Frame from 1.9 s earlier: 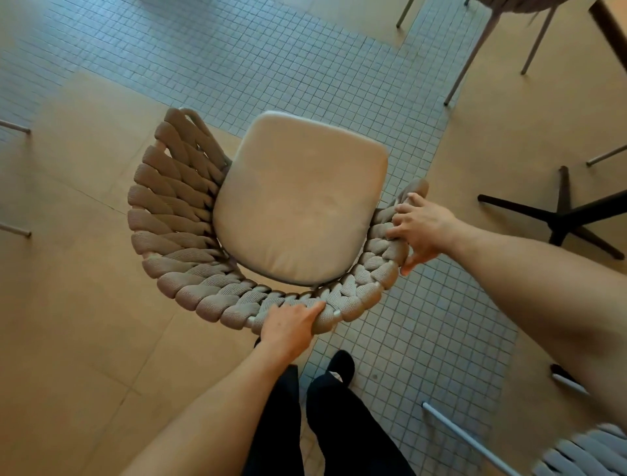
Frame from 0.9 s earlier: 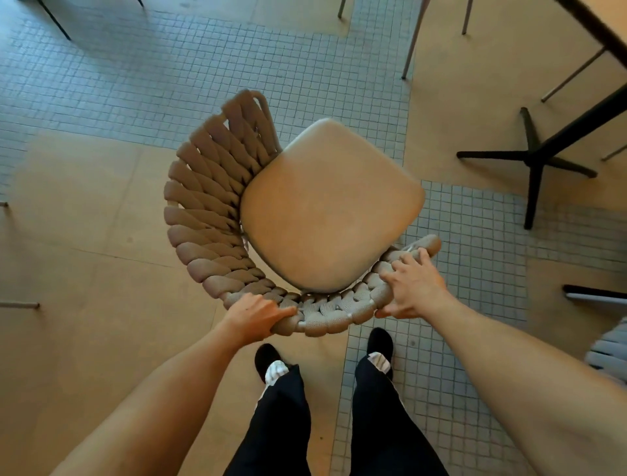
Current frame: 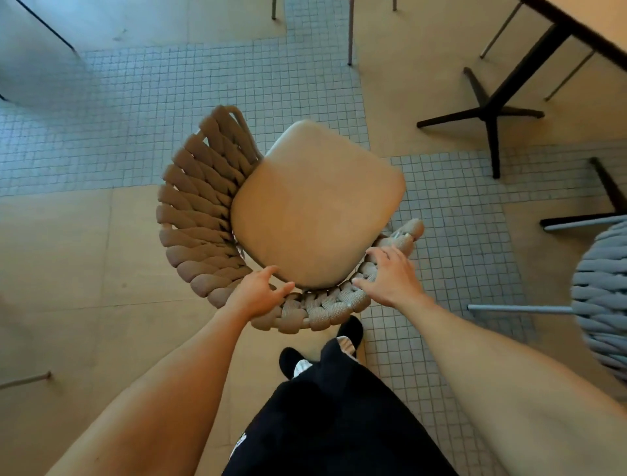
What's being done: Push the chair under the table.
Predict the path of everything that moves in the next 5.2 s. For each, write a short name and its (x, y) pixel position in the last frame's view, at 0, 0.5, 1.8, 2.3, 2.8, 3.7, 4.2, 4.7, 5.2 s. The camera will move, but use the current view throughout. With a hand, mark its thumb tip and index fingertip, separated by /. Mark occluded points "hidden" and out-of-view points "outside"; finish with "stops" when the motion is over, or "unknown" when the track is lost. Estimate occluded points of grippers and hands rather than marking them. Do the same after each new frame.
taupe woven-back chair: (294, 221) (299, 226) (312, 234) (315, 235) (320, 231) (351, 219) (390, 199) (423, 182) (436, 175)
left hand: (294, 282)/(279, 266) (265, 245)/(251, 225) (180, 210)/(175, 188) (183, 204)/(173, 160) (176, 267)/(206, 253) (232, 223)/(242, 223) (309, 193)/(317, 194) (374, 167)/(379, 166) (405, 150)/(407, 151)
right hand: (352, 278)/(368, 250) (331, 280)/(370, 263) (270, 307)/(290, 325) (263, 306)/(289, 344) (201, 309)/(239, 299) (255, 273)/(283, 272) (342, 237)/(365, 238) (413, 205)/(430, 206) (444, 191)/(461, 191)

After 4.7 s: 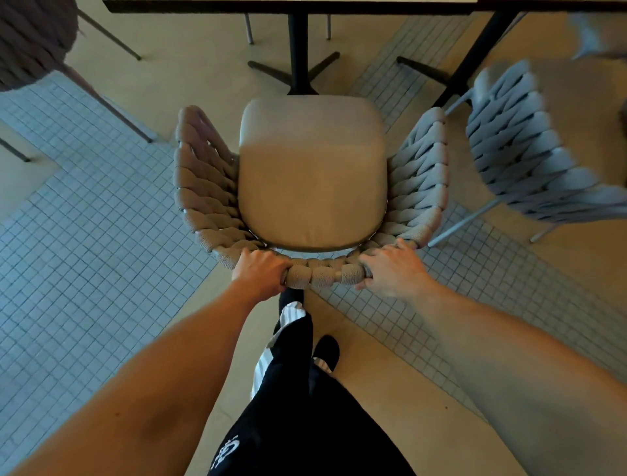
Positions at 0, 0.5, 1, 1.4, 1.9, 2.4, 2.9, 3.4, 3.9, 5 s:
taupe woven-back chair: (312, 191) (316, 176) (318, 178) (318, 176) (324, 166) (342, 144) stops
taupe woven-back chair: (34, 44) (34, 44) (34, 44) (34, 44) (34, 44) (34, 44) (34, 44) (34, 44) (34, 44) outside
left hand: (284, 278)/(287, 269) (294, 235)/(295, 230) (303, 240)/(304, 234) (315, 248)/(308, 222) (274, 222)/(248, 199) (169, 233)/(131, 213) (49, 230)/(14, 218) outside outside outside
right hand: (352, 285)/(361, 263) (361, 242)/(371, 223) (371, 243)/(378, 225) (364, 243)/(370, 214) (327, 231)/(338, 194) (223, 238)/(235, 190) (100, 218)/(117, 169) outside/(10, 109) outside outside

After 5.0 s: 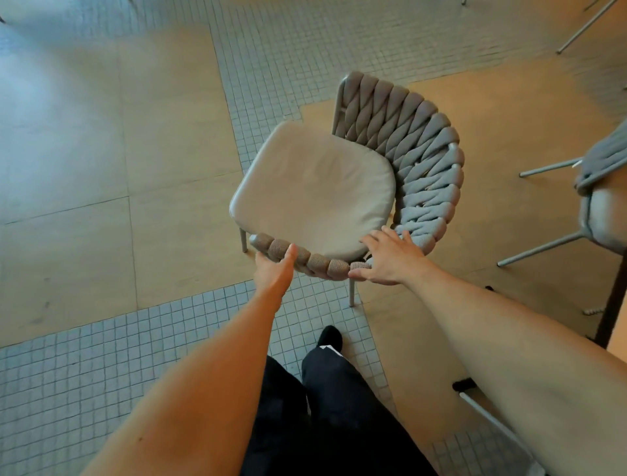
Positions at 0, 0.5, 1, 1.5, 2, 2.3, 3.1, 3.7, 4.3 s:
taupe woven-back chair: (348, 191) (345, 194) (344, 196) (348, 208) (344, 205) (342, 205) (334, 208) (330, 210) (327, 211)
left hand: (293, 244)/(267, 248) (299, 242)/(275, 253) (269, 225)/(249, 227) (252, 198)/(233, 188) (261, 221)/(251, 194) (333, 271)/(310, 268) (310, 286)/(313, 277) (246, 248)/(262, 235) (303, 292)/(305, 265)
right hand: (348, 270)/(362, 238) (382, 284)/(388, 259) (337, 281)/(357, 265) (277, 273)/(309, 268) (308, 291)/(323, 274) (365, 293)/(362, 268) (387, 285)/(392, 268) (307, 293)/(326, 275) (358, 302)/(356, 278)

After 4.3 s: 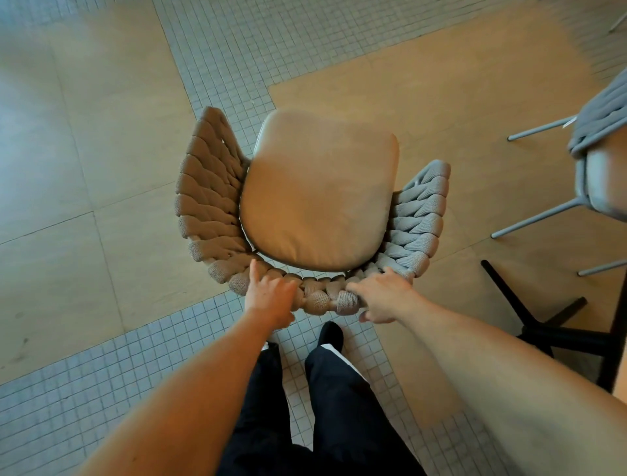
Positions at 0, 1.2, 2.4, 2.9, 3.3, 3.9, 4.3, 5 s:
taupe woven-back chair: (312, 211) (294, 208) (263, 191) (264, 186) (256, 181) (246, 177) (241, 174) (236, 158)
left hand: (296, 316)/(294, 284) (255, 290)/(279, 283) (166, 253)/(210, 233) (175, 275)/(223, 249) (157, 246)/(210, 238) (169, 226)/(206, 240) (168, 212)/(198, 232) (165, 148)/(184, 175)
right hand: (358, 318)/(352, 290) (334, 315)/(343, 293) (225, 305)/(256, 283) (218, 298)/(261, 283) (198, 291)/(252, 277) (186, 282)/(229, 271) (176, 269)/(210, 270) (144, 203)/(169, 218)

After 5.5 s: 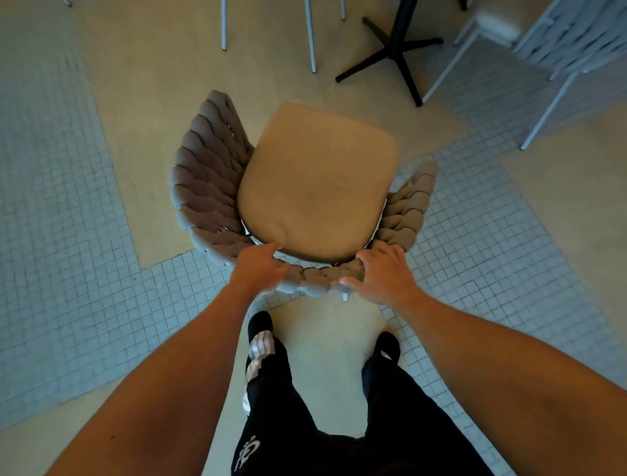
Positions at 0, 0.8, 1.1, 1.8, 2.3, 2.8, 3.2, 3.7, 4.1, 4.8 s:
taupe woven-back chair: (306, 201) (312, 204) (312, 204) (335, 159) (361, 123) (368, 99) (370, 98) (380, 84) stops
left hand: (289, 263)/(280, 253) (232, 245)/(208, 235) (228, 241)/(207, 231) (260, 159)/(242, 148) (305, 99)/(287, 91) (319, 64)/(301, 60) (323, 59)/(304, 56) (315, 47)/(291, 58) (312, 42)/(292, 30) outside
right hand: (340, 277)/(357, 262) (327, 269)/(349, 285) (323, 270)/(336, 275) (348, 195)/(361, 203) (387, 133)/(397, 143) (399, 97)/(409, 109) (404, 95)/(411, 109) (409, 81)/(422, 112) (364, 62)/(398, 67) (253, 11)/(282, 7)

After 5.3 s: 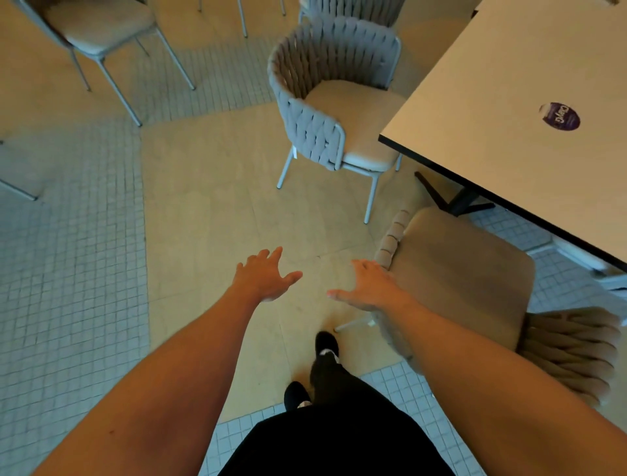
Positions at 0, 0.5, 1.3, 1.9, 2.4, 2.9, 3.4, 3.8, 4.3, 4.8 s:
left hand: (300, 271)/(279, 245) (279, 200)/(258, 184) (234, 104)/(225, 93) (254, 47)/(246, 42) (273, 37)/(277, 27) (270, 48)/(293, 48) (273, 56)/(290, 58) (274, 51)/(292, 55) (271, 46)/(293, 55) (292, 38)/(300, 47)
right hand: (327, 291)/(353, 260) (310, 216)/(328, 195) (256, 123)/(281, 117) (266, 75)/(289, 78) (268, 61)/(291, 71) (263, 64)/(281, 81) (271, 69)/(282, 88) (270, 63)/(282, 81) (269, 51)/(283, 73) (275, 50)/(283, 70)

